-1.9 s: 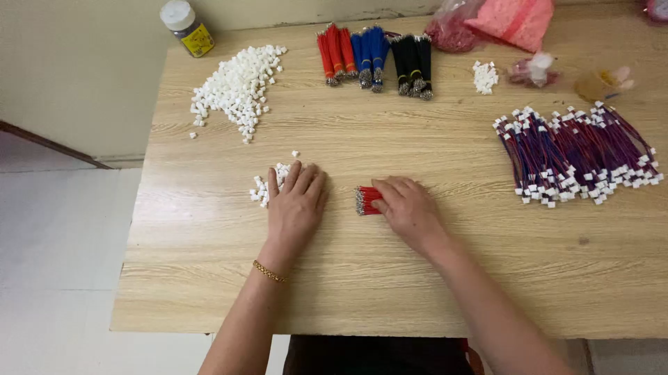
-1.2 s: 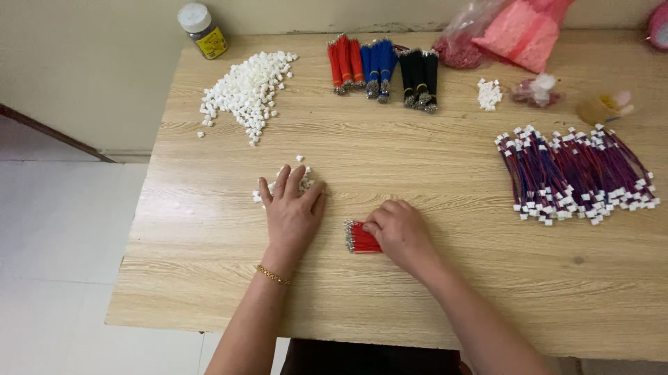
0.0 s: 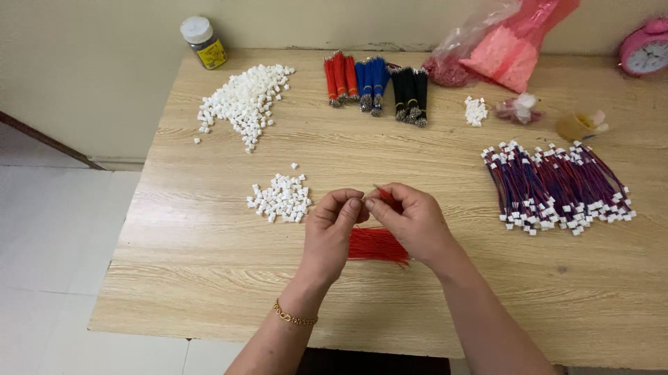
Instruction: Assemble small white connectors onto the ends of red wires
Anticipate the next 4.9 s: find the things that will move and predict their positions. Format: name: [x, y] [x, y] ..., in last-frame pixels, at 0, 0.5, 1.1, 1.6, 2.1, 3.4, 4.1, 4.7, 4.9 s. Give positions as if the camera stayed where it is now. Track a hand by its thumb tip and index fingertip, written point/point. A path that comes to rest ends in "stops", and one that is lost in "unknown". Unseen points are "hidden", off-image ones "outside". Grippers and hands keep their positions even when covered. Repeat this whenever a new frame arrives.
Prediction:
small white connector: hidden [346, 197] [354, 203] [352, 211] [354, 211] [357, 206] [357, 176] stops
red wire: hidden [363, 204] [367, 211] [364, 212] [365, 212] [367, 206] [384, 179] stops
left hand: [354, 199]/[361, 194] [340, 199]/[345, 191] [350, 208]/[353, 194] [345, 215]/[356, 199] [347, 213]/[356, 202] [351, 203]/[358, 196] [297, 161]/[294, 160] [358, 217]/[360, 213] [352, 212]/[354, 208]
right hand: [368, 202]/[367, 197] [366, 208]/[366, 207] [367, 212]/[374, 212] [370, 217]/[372, 212] [369, 217]/[373, 213] [362, 209]/[363, 206] [388, 146]/[385, 134] [364, 217]/[360, 217] [367, 222]/[364, 221]

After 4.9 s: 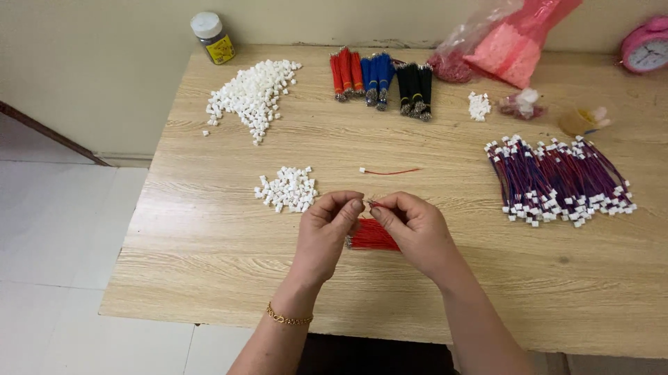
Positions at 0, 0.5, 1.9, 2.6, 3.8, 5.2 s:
small white connector: hidden hidden [362, 209] [365, 203] [385, 178] [382, 168]
red wire: [376, 205] [371, 201] [373, 210] [374, 202] [402, 183] [408, 172]
left hand: [359, 201]/[361, 197] [359, 201]/[364, 203] [354, 209]/[359, 197] [359, 203]/[359, 193] [376, 186]/[378, 181] [359, 199]/[365, 191]
right hand: [373, 210]/[370, 209] [378, 201]/[375, 198] [375, 214]/[377, 217] [372, 204]/[375, 204] [402, 159]/[396, 150] [376, 210]/[380, 208]

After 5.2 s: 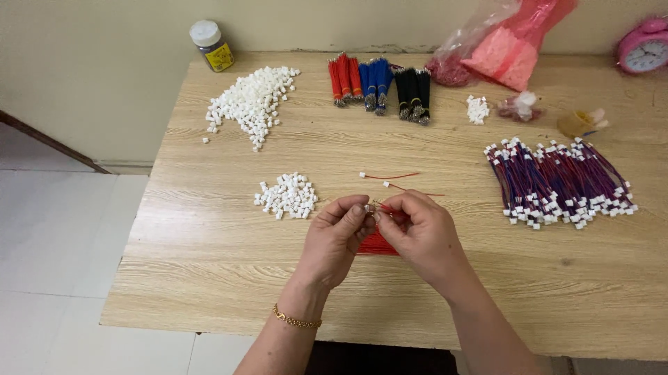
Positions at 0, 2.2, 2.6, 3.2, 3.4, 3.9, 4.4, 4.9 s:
small white connector: [368, 208] [375, 173] stops
red wire: [382, 210] [393, 189] stops
red wire: hidden hidden hidden [374, 220] [375, 218] [359, 225] [365, 214] [363, 222]
right hand: [377, 218]/[381, 215] [405, 181]/[400, 177] [418, 198]/[414, 195] [377, 226]/[375, 221] [378, 223]/[374, 221] [364, 231]/[363, 226] [370, 221]/[365, 219] [367, 225]/[363, 227]

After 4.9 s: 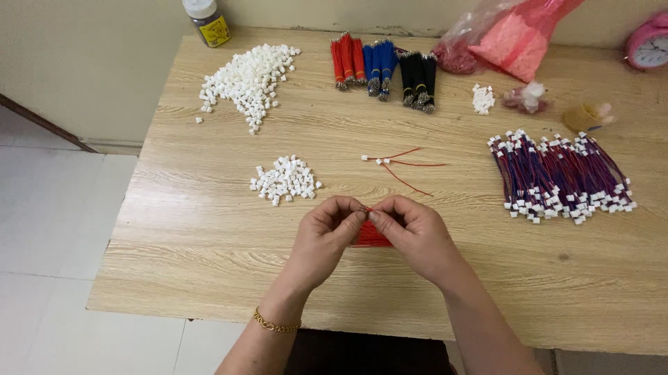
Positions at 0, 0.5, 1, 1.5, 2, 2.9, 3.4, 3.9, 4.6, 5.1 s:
small white connector: hidden [356, 201] [361, 203] [367, 205] [365, 165] stops
small white connector: hidden hidden hidden hidden hidden hidden hidden [359, 195] [364, 187] [373, 188]
red wire: [368, 209] [380, 201] [382, 202] [381, 202] [381, 169] [394, 178] stops
red wire: hidden hidden hidden hidden hidden [375, 205] [379, 201] [381, 201] [378, 193] [385, 191]
left hand: [363, 214]/[363, 211] [350, 201]/[359, 195] [352, 201]/[363, 194] [359, 204]/[367, 196] [309, 193]/[307, 182] [371, 208]/[371, 201] [369, 203]/[371, 196] [355, 196]/[361, 186] [356, 188]/[360, 180] [367, 188]/[366, 180]
right hand: [371, 212]/[367, 214] [380, 206]/[379, 203] [377, 206]/[378, 207] [373, 205]/[375, 210] [390, 169]/[385, 166] [377, 209]/[372, 209] [381, 204]/[379, 198] [381, 209]/[381, 209] [384, 197]/[386, 201] [385, 196]/[387, 202]

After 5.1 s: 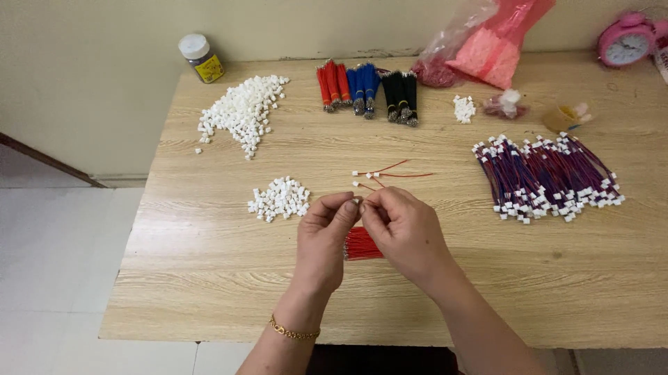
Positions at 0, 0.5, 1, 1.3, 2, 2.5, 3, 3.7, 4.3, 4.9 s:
small white connector: [356, 201] [366, 170] [361, 181] stops
small white connector: hidden hidden hidden hidden [351, 208] [356, 211] [360, 197] [364, 181] [357, 189] [357, 189]
red wire: [363, 203] [374, 180] [366, 188] [366, 188] [366, 188] [366, 188] [366, 188] [366, 188] [366, 188] hidden
red wire: hidden hidden hidden [366, 199] [363, 211] [363, 213] [353, 210] [373, 182] [387, 193] hidden
small bunch of red wires: hidden hidden hidden hidden hidden hidden hidden hidden [354, 234] [372, 197]
left hand: [350, 201]/[350, 194] [301, 193]/[300, 182] [307, 192]/[304, 190] [323, 191]/[319, 182] [342, 203]/[354, 199] [347, 204]/[353, 200] [342, 199]/[350, 196] [309, 179]/[304, 171] [326, 191]/[325, 187] [344, 207]/[346, 200]
right hand: [366, 207]/[368, 213] [377, 177]/[377, 179] [375, 186]/[378, 188] [362, 205]/[361, 197] [369, 214]/[367, 214] [366, 214]/[369, 215] [358, 212]/[361, 214] [371, 186]/[371, 182] [362, 244]/[365, 235] [375, 204]/[370, 203]

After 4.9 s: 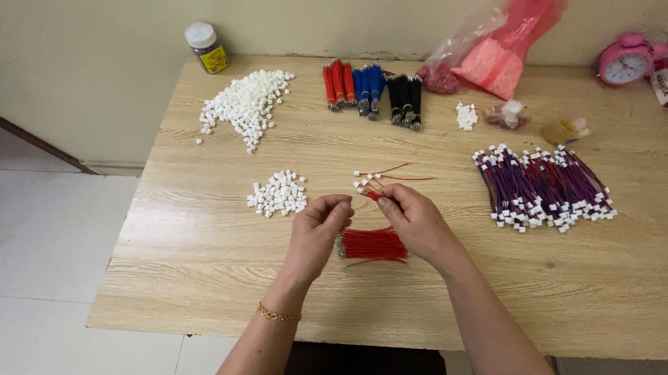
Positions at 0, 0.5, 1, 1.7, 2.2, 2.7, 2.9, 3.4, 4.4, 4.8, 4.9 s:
red wire: hidden hidden [361, 199] [363, 202] [367, 205] [362, 208] [370, 202] [374, 187] hidden hidden hidden
small bunch of red wires: [377, 196] [367, 203] [381, 196] [383, 200] [380, 205] [367, 208] [393, 187] [398, 176] [393, 202] [391, 212] [391, 212]
left hand: [347, 204]/[350, 198] [348, 198]/[352, 197] [351, 198]/[357, 198] [343, 199]/[350, 195] [345, 200]/[351, 197] [350, 203]/[352, 200] [349, 195]/[348, 192] [317, 175]/[313, 168] [345, 193]/[347, 188] [353, 207]/[361, 201] [353, 207]/[360, 202]
right hand: [380, 203]/[374, 202] [373, 204]/[364, 207] [367, 199]/[365, 201] [369, 204]/[370, 204] [368, 209]/[371, 204] [359, 212]/[359, 207] [393, 186]/[384, 182] [396, 183]/[392, 185] [373, 209]/[371, 205] [376, 217]/[381, 212] [376, 217]/[381, 212]

